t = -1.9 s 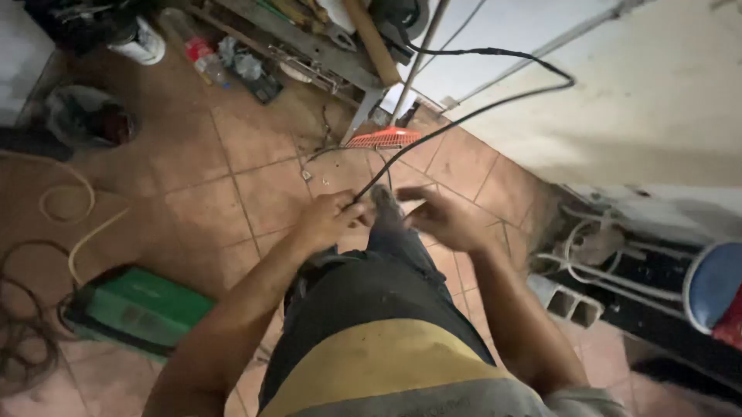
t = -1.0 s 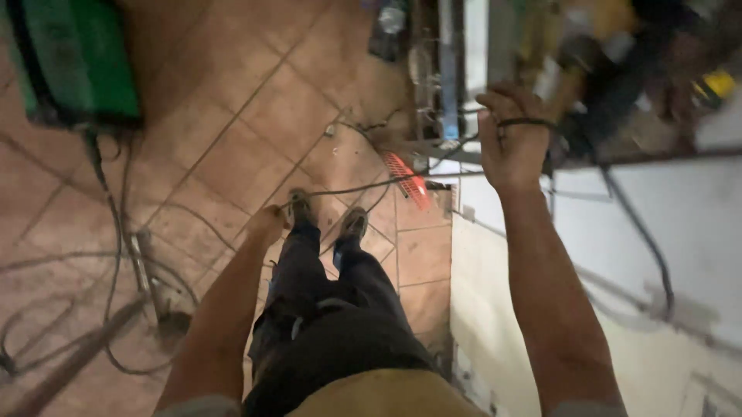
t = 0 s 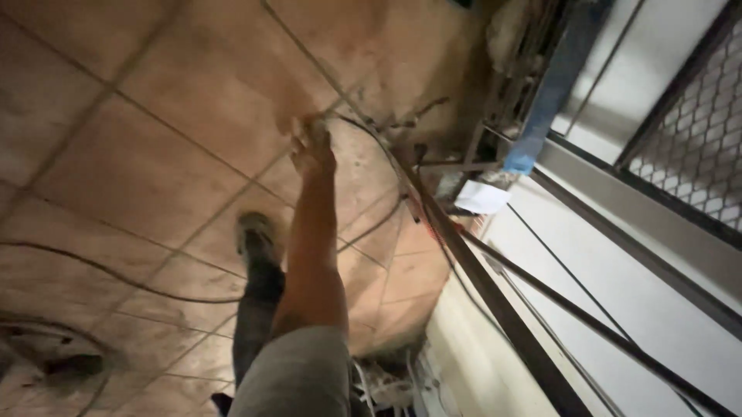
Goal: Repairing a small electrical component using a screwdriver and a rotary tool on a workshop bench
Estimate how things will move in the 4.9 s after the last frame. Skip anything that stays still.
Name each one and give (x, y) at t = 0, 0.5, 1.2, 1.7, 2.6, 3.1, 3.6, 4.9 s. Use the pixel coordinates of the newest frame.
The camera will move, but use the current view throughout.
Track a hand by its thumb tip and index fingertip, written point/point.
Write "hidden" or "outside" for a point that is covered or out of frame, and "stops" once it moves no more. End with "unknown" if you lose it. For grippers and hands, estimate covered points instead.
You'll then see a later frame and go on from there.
beige electrical connector: (341, 206) (375, 298) outside hidden hidden hidden hidden hidden
black power cord: (452, 266) (603, 392) outside outside hidden hidden hidden hidden
left hand: (328, 149)/(324, 136) (376, 302)/(372, 285) outside unknown

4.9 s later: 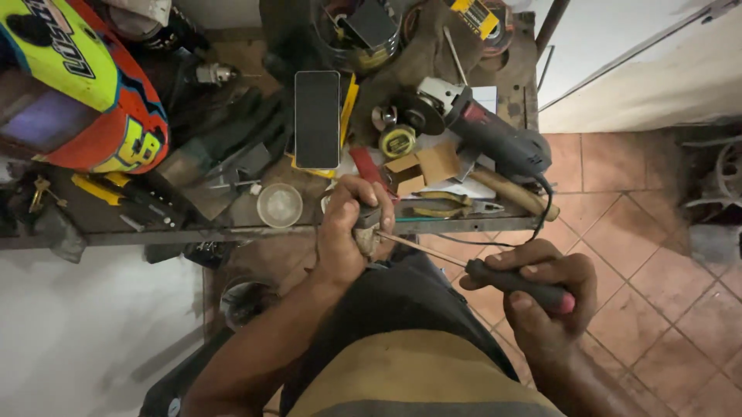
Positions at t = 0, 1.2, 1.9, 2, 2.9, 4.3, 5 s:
beige electrical connector: (366, 241) (332, 239) (325, 234) (323, 233) (321, 235) stops
small grey plug piece: (369, 217) (335, 219) (326, 214) (324, 215) stops
black and red screwdriver: (481, 271) (438, 271) (421, 252) (424, 255) (420, 251) (420, 252) (412, 253)
black power cord: (510, 244) (452, 241) (440, 240) (445, 241) (428, 243) stops
left hand: (354, 204)/(368, 205) (316, 197)/(340, 208) (305, 191)/(330, 204) (301, 192)/(329, 204) stops
right hand: (518, 298)/(530, 278) (463, 301)/(469, 262) (449, 291)/(454, 248) (457, 273)/(457, 257) (445, 277)/(444, 248) (454, 263)/(452, 247) (441, 271)/(441, 251)

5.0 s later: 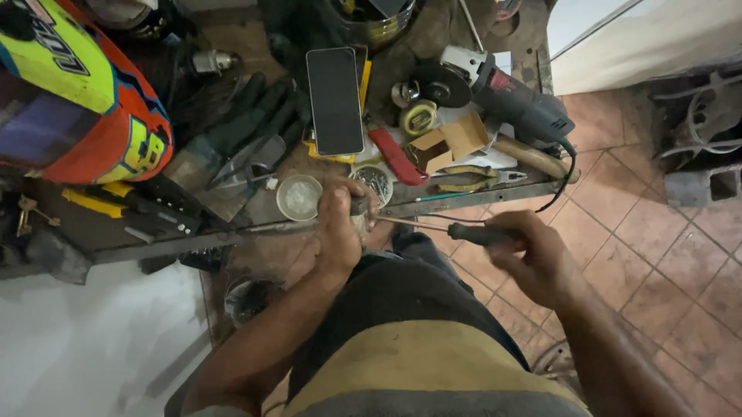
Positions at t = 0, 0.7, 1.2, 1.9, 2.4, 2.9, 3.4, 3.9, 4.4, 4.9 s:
beige electrical connector: (361, 225) (349, 229) (355, 233) (363, 240) (357, 244) (361, 242) (350, 236) (356, 239) (348, 238) (342, 238)
small grey plug piece: (359, 205) (346, 210) (354, 213) hidden hidden (361, 222) (346, 216) (354, 217) (344, 217) (339, 220)
black and red screwdriver: (458, 232) (442, 233) (480, 226) (398, 225) (390, 228) (409, 233) (433, 239) (442, 237) (442, 224) (439, 230)
black power cord: (485, 220) (541, 207) (453, 228) (504, 224) (501, 227) (512, 222) (543, 191) (547, 192) (549, 183) (535, 199)
left hand: (339, 187)/(364, 195) (321, 189)/(346, 196) (333, 195)/(361, 208) (340, 207)/(359, 206) (330, 214)/(353, 215) (343, 207)/(363, 213) (320, 200)/(354, 201) (324, 205)/(361, 206) (319, 204)/(356, 208) (315, 208)/(346, 214)
right hand: (492, 247)/(488, 227) (466, 254)/(466, 229) (497, 210)/(504, 188) (373, 233)/(380, 226) (364, 239)/(371, 229) (389, 226)/(380, 212) (513, 223)/(498, 229) (524, 222)/(507, 228) (522, 217)/(498, 209) (474, 250)/(470, 219)

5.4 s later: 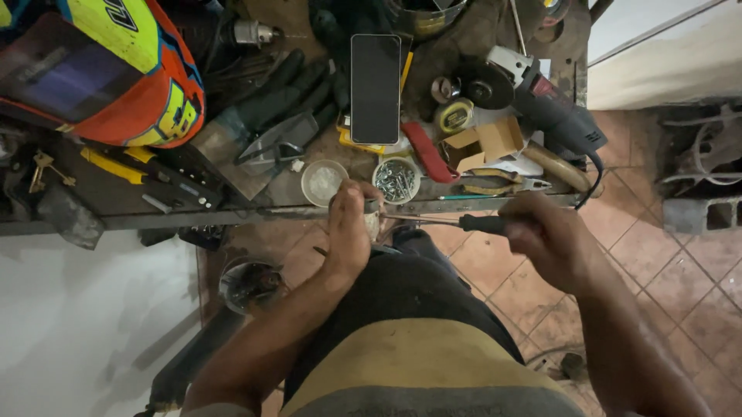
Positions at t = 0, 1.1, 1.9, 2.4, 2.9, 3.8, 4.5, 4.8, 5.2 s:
beige electrical connector: (372, 225) (400, 208) (385, 218) (385, 208) (380, 226) (393, 273) (393, 277) (391, 279) (404, 284)
small grey plug piece: (372, 206) (408, 188) (383, 202) (383, 190) (399, 211) (441, 267) (445, 258) (441, 261) (436, 269)
black and red screwdriver: (468, 222) (421, 212) (406, 217) (404, 208) (428, 223) (469, 261) (487, 279) (484, 280) (486, 271)
black power cord: (582, 203) (519, 236) (534, 228) (545, 222) (529, 231) (550, 242) (539, 250) stops
left hand: (352, 187)/(379, 200) (367, 192)/(364, 181) (364, 207)/(367, 207) (352, 206)/(359, 221) (359, 220)/(358, 202) (410, 287)/(410, 250) (406, 289)/(413, 264) (400, 297)/(409, 257) (416, 308)/(413, 261)
right hand: (508, 230)/(504, 218) (392, 220)/(409, 197) (380, 232)/(391, 197) (386, 220)/(393, 197) (386, 235)/(397, 210) (453, 276)/(452, 244) (453, 229)/(450, 251) (450, 243)/(439, 241) (448, 286)/(450, 247)

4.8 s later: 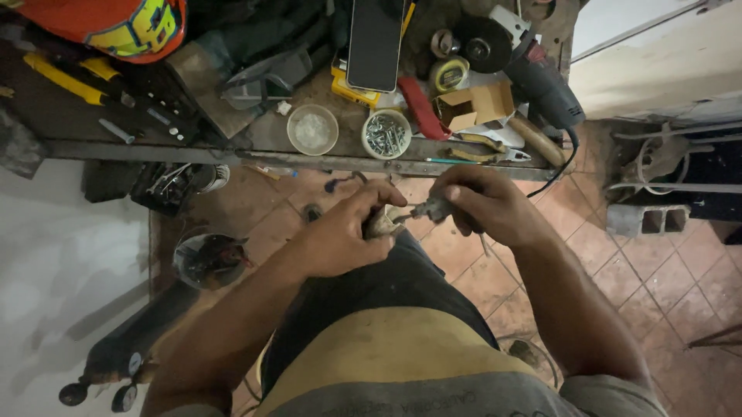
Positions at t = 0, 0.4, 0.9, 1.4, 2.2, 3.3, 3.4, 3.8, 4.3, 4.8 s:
beige electrical connector: (384, 221) (396, 228) (397, 222) (325, 207) (250, 214) (264, 201) (266, 201) (296, 203) (346, 193) (376, 191)
small grey plug piece: (434, 208) (430, 214) (422, 220) (327, 186) (243, 191) (257, 180) (259, 178) (294, 181) (338, 170) (375, 168)
black and red screwdriver: (475, 228) (480, 216) (468, 221) (416, 173) (363, 124) (361, 115) (363, 118) (372, 187) (422, 204) (424, 192)
black power cord: (536, 192) (538, 193) (532, 196) (491, 212) (441, 215) (476, 206) (477, 207) (464, 203) (507, 197) (519, 194)
left hand: (392, 239)/(404, 201) (407, 251)/(406, 207) (406, 243)/(411, 197) (320, 201)/(337, 173) (211, 180)/(259, 194) (232, 179)/(260, 165) (233, 179)/(265, 166) (262, 179)/(301, 163) (351, 171)/(349, 157) (363, 156)/(385, 151)
right hand: (444, 190)/(433, 190) (441, 230)/(444, 193) (419, 238)/(424, 196) (365, 162)/(358, 141) (302, 114)/(298, 112) (305, 130)/(305, 137) (303, 135)/(304, 136) (331, 188)/(333, 181) (395, 191)/(394, 186) (397, 188)/(398, 182)

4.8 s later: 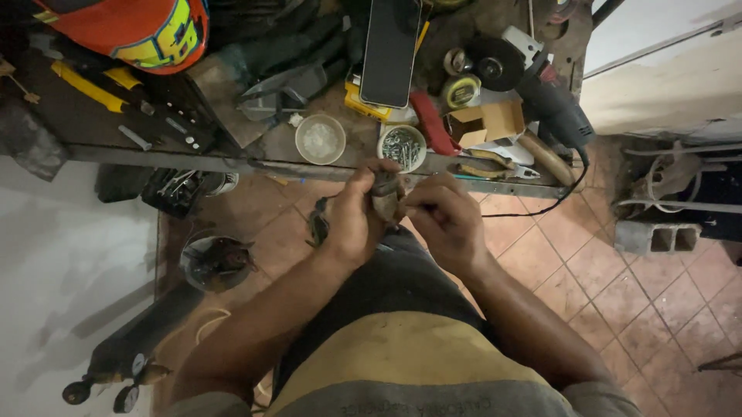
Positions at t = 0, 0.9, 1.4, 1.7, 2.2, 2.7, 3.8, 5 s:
beige electrical connector: (385, 205) (397, 213) (400, 214) (400, 216) (404, 220) (409, 217) (409, 222) (401, 217)
small grey plug piece: (385, 183) (400, 191) (403, 193) (404, 194) (411, 197) (413, 194) (414, 200) (405, 197)
black and red screwdriver: (434, 210) hidden hidden hidden hidden (447, 220) hidden (508, 222)
black power cord: (527, 214) (539, 214) (542, 215) (541, 213) (546, 217) (547, 215) (544, 218) (460, 225)
left hand: (373, 171)/(396, 166) (389, 188)/(405, 178) (383, 184)/(405, 179) (382, 182)/(404, 179) (398, 179)/(422, 187) (395, 179)/(421, 183) (396, 193)/(421, 189) (395, 181)/(411, 190)
right hand: (406, 205)/(408, 199) (411, 199)/(419, 203) (415, 201)/(420, 199) (412, 202)/(416, 202) (420, 205)/(421, 207) (426, 207)/(427, 208) (425, 211)/(428, 212) (670, 251)/(601, 235)

